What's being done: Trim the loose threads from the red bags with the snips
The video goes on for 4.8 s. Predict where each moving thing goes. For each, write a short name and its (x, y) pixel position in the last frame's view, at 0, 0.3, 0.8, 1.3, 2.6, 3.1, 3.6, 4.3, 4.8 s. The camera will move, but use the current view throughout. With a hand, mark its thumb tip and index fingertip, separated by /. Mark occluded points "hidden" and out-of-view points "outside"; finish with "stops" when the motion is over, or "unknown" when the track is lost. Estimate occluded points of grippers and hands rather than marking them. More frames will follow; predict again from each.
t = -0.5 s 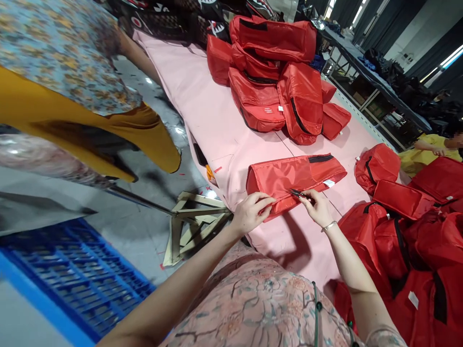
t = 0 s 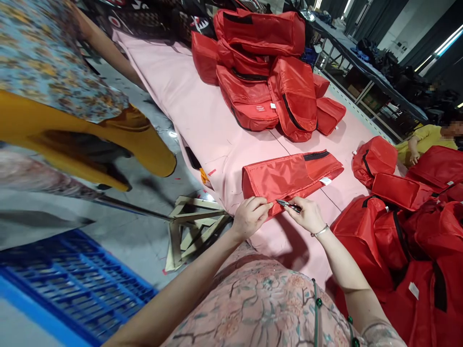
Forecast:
red zippered bag: (289, 177) (288, 177) (289, 176) (288, 177) (289, 178) (289, 179) (288, 180) (292, 182) (313, 198)
black thread snips with red ribbon: (289, 205) (288, 202) (277, 185) (264, 190) (274, 182) (272, 185) (269, 186) (277, 189) (323, 235)
left hand: (267, 211)/(273, 207) (265, 211)/(272, 206) (249, 184)/(250, 186) (243, 177)/(243, 181) (248, 179)/(244, 190) (249, 189)/(248, 190) (252, 188)/(249, 188) (258, 192)/(255, 193) (289, 224)/(289, 227)
right hand: (286, 207)/(289, 208) (286, 205)/(289, 206) (273, 188)/(276, 188) (261, 192)/(264, 192) (271, 184)/(273, 184) (269, 188)/(272, 187) (267, 189)/(270, 188) (274, 193)/(277, 192) (329, 236)/(317, 232)

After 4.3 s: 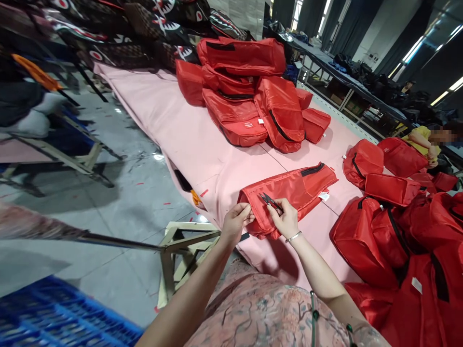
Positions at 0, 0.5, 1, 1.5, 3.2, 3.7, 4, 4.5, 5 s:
red zippered bag: (286, 194) (308, 207) (310, 201) (308, 201) (309, 200) (309, 200) (309, 200) (310, 200) (312, 203)
black thread snips with red ribbon: (271, 202) (322, 242) (305, 264) (302, 263) (299, 255) (302, 260) (303, 263) (306, 269) (311, 276)
left hand: (253, 207)/(250, 209) (288, 236)/(288, 238) (294, 246)/(296, 245) (295, 245)/(297, 247) (295, 248)/(297, 248) (295, 248)/(297, 249) (295, 248)/(297, 249) (297, 244)/(293, 251) (287, 208)/(286, 212)
right hand: (269, 207)/(272, 205) (327, 242)/(316, 240) (313, 261)/(304, 270) (306, 258)/(299, 266) (304, 252)/(294, 255) unknown

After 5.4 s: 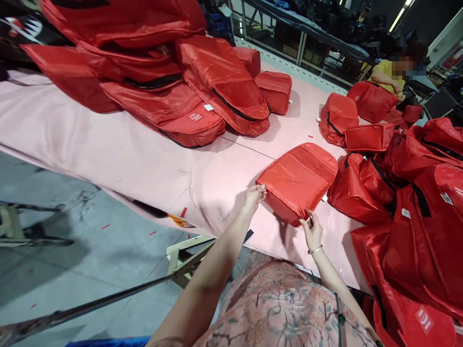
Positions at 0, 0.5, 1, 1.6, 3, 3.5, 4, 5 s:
red zippered bag: (298, 181) (300, 178) (302, 172) (303, 170) (302, 168) (297, 170) (297, 171) (285, 158)
black thread snips with red ribbon: (308, 218) (326, 208) (299, 204) (300, 202) (314, 205) (332, 217) (326, 217) (303, 198)
left hand: (268, 186)/(265, 189) (286, 226)/(284, 228) (280, 198)/(284, 198) (283, 197)/(284, 199) (284, 198)/(289, 199) (274, 197)/(276, 195) (297, 202)/(303, 196) (265, 182)/(273, 175)
right hand: (303, 220)/(307, 212) (325, 209)/(323, 204) (292, 202)/(294, 210) (292, 199)/(294, 208) (314, 207)/(309, 207) (331, 212)/(323, 214) (320, 212)/(320, 214) (301, 196)/(298, 193)

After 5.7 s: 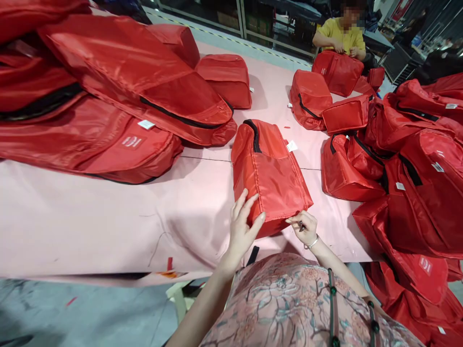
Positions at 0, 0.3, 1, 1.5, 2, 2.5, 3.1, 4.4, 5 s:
red zippered bag: (270, 176) (267, 180) (262, 187) (254, 197) (265, 172) (273, 161) (269, 162) (276, 155) (295, 135)
black thread snips with red ribbon: (301, 227) (311, 208) (306, 199) (300, 231) (320, 199) (328, 176) (325, 178) (324, 183) (359, 176)
left hand: (262, 215)/(257, 197) (246, 220)/(242, 202) (234, 197)/(238, 192) (233, 201)/(229, 190) (253, 226)/(233, 199) (269, 218)/(269, 201) (247, 192)/(250, 188) (250, 187)/(244, 194) (232, 184)/(231, 190)
right hand: (292, 222)/(288, 224) (309, 203)/(303, 204) (293, 201)/(292, 199) (284, 231)/(284, 212) (311, 201)/(306, 190) (315, 174)/(319, 177) (314, 179)/(317, 178) (313, 182)/(315, 178) (342, 170)/(338, 173)

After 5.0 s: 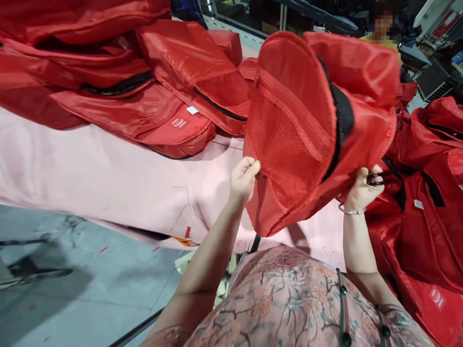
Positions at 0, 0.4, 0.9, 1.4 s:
red zippered bag: (320, 130) (300, 146) (287, 155) (286, 157)
black thread snips with red ribbon: (376, 178) (348, 179) (344, 185) (342, 187)
left hand: (258, 166)/(255, 171) (281, 213)/(281, 212) (291, 214)/(291, 217) unknown
right hand: (359, 170)/(354, 173) (338, 176)/(338, 177) (336, 180)/(333, 181) (336, 181)/(333, 178)

